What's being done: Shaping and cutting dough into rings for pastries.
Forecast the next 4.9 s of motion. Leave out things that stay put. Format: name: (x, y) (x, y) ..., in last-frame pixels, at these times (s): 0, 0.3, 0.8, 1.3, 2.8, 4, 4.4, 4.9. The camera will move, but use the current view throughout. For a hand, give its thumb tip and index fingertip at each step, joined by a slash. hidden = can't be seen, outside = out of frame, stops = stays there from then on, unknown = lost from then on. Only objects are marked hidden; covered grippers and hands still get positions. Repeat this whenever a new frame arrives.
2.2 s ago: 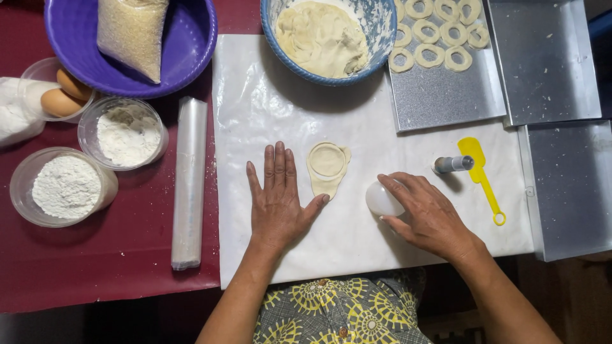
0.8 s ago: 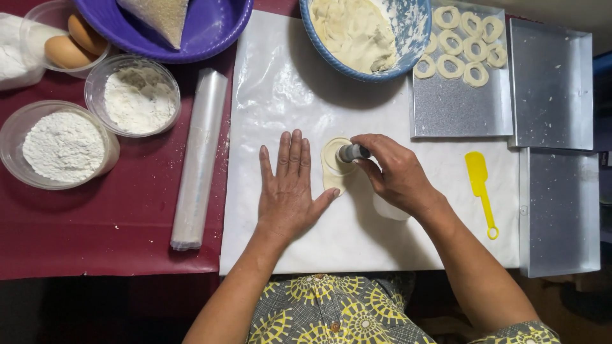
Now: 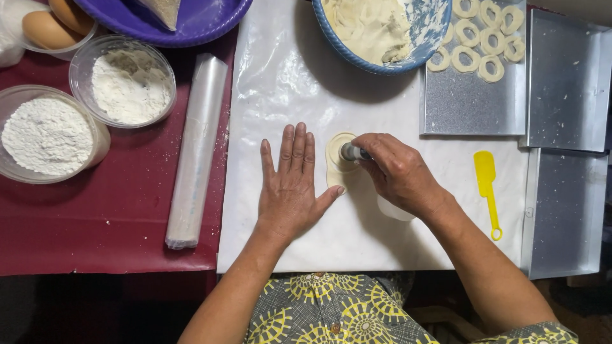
small metal tube cutter: (354, 152) (352, 148) (351, 148) (349, 151) (454, 182) (459, 185) stops
left hand: (342, 189)/(307, 133) (341, 189)/(306, 134) (342, 189)/(307, 132) (342, 189)/(308, 133) (341, 178)/(316, 132) (354, 118)/(362, 120) (345, 119)/(355, 120) (343, 122)/(341, 121)
right hand: (360, 159)/(357, 142) (355, 157)/(355, 140) (354, 156)/(358, 140) (355, 156)/(350, 141) (459, 191)/(460, 172) (375, 147)/(380, 144) (381, 161)/(375, 156) (373, 172)/(374, 171)

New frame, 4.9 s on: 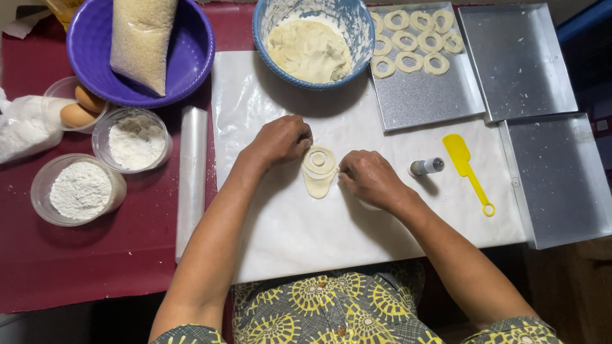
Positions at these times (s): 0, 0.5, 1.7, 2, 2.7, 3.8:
lump of dough trimmings: (318, 185) (318, 186) (310, 190) (311, 197) (289, 199) (282, 194)
left hand: (306, 143)/(306, 142) (297, 146)/(295, 145) (312, 213)/(307, 181) (306, 200)/(307, 188) (277, 201)/(290, 183) (271, 181)/(283, 179)
right hand: (342, 177)/(345, 176) (341, 176)/(343, 173) (312, 199)/(311, 191) (314, 204)/(316, 199) (317, 168)/(322, 166) (291, 199)/(284, 190)

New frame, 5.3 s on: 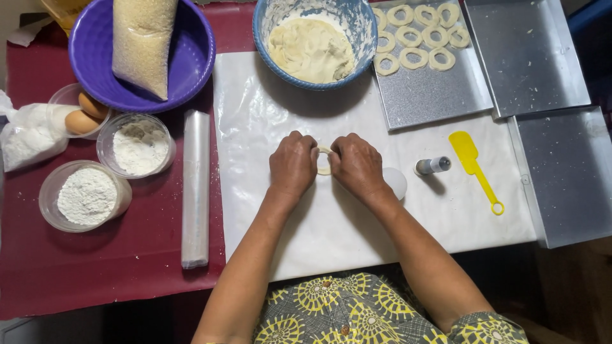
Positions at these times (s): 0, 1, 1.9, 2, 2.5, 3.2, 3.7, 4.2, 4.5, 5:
dough ring: (323, 161) (324, 160) (323, 162) (323, 162) (322, 160) (326, 157) (327, 156) (355, 148) (410, 129) (473, 98)
left hand: (317, 150)/(312, 150) (318, 149)/(317, 148) (314, 156)/(318, 150) (315, 157)/(317, 149) (316, 155)/(317, 148) (320, 151)/(324, 145) (322, 150)/(326, 143) (351, 135)/(352, 130) (406, 114)/(407, 111) (466, 86)/(465, 86)
right hand: (334, 154)/(337, 156) (329, 157)/(331, 152) (332, 162)/(334, 161) (330, 162)/(332, 161) (329, 159)/(328, 157) (332, 155)/(329, 151) (336, 151)/(331, 149) (365, 147)/(359, 140) (420, 124)/(416, 118) (487, 89)/(483, 85)

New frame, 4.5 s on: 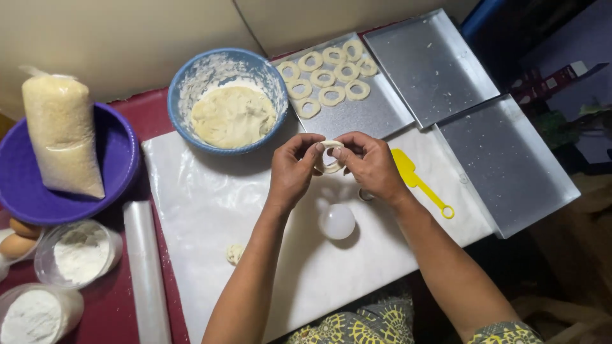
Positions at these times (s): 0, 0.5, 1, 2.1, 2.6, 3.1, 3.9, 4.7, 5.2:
dough ring: (330, 157) (389, 109) (394, 90) (386, 76) (383, 80) (386, 81) (386, 84) (387, 78) (381, 84)
left hand: (320, 145)/(324, 141) (379, 101)/(379, 100) (386, 80)/(385, 75) (375, 71)/(381, 67) (371, 76)/(377, 72) (376, 88)/(381, 85) (368, 96)/(377, 90) (362, 136)/(377, 124) (300, 218)/(307, 202)
right hand: (335, 151)/(333, 145) (396, 100)/(392, 97) (401, 89)/(402, 86) (394, 81)/(397, 82) (392, 89)/(394, 90) (399, 93)/(391, 83) (396, 97)/(391, 95) (392, 96)/(390, 96) (399, 109)/(395, 105)

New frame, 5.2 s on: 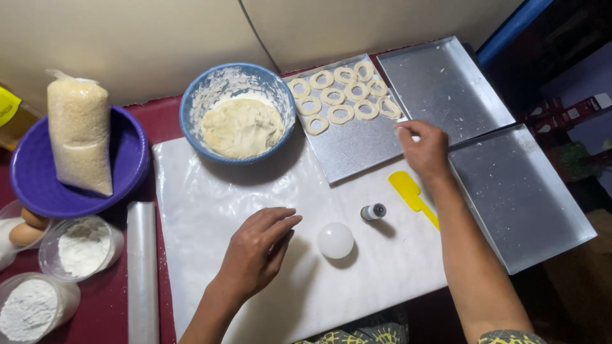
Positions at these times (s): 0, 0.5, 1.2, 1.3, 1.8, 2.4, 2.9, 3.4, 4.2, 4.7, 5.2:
lump of dough trimmings: hidden hidden (228, 258) (218, 257) (253, 259) (234, 254) (236, 267) hidden hidden hidden hidden
left hand: (289, 235)/(297, 219) (238, 280)/(244, 258) (231, 261)/(227, 254) (217, 258)/(218, 256) (248, 262)/(264, 239) (218, 241)/(237, 257) (228, 248)/(246, 243) (237, 135)/(241, 124) (251, 116)/(251, 125) (250, 112)/(249, 125) (257, 124)/(253, 113)
right hand: (399, 132)/(396, 128) (297, 267)/(294, 254) (297, 267)/(293, 251) (293, 269)/(289, 255) (240, 265)/(242, 225) (284, 253)/(277, 241) (258, 257)/(251, 247) (263, 127)/(261, 118) (265, 122)/(266, 119) (255, 119)/(264, 121) (274, 124)/(269, 117)

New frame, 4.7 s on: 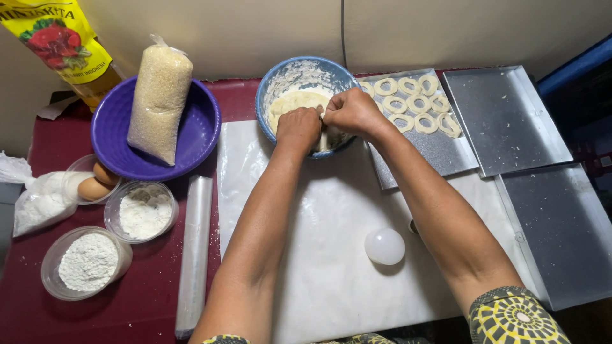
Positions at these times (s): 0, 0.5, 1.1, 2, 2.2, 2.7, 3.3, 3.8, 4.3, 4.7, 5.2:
lump of dough trimmings: hidden hidden hidden hidden hidden (315, 219) (300, 255) (321, 253) hidden hidden hidden
small pinch of fresh dough: hidden hidden (327, 114) (355, 120) (347, 138) (319, 221) hidden hidden hidden hidden hidden
left hand: (318, 110)/(312, 123) (321, 123)/(318, 112) (315, 117)/(316, 113) (309, 120)/(321, 100) (328, 110)/(334, 124) (305, 189)/(316, 183) (263, 218)/(281, 185) (289, 238)/(315, 214) (311, 251)/(336, 231) (299, 247)/(321, 231) (272, 234)/(296, 209)
right hand: (328, 117)/(334, 121) (340, 125)/(337, 118) (341, 125)/(344, 117) (368, 117)/(357, 110) (361, 138)/(357, 130) (336, 228)/(323, 207) (295, 269)/(306, 213) (315, 227)/(314, 197) (303, 244)/(310, 196) (298, 259)/(304, 206) (294, 290)/(297, 226)

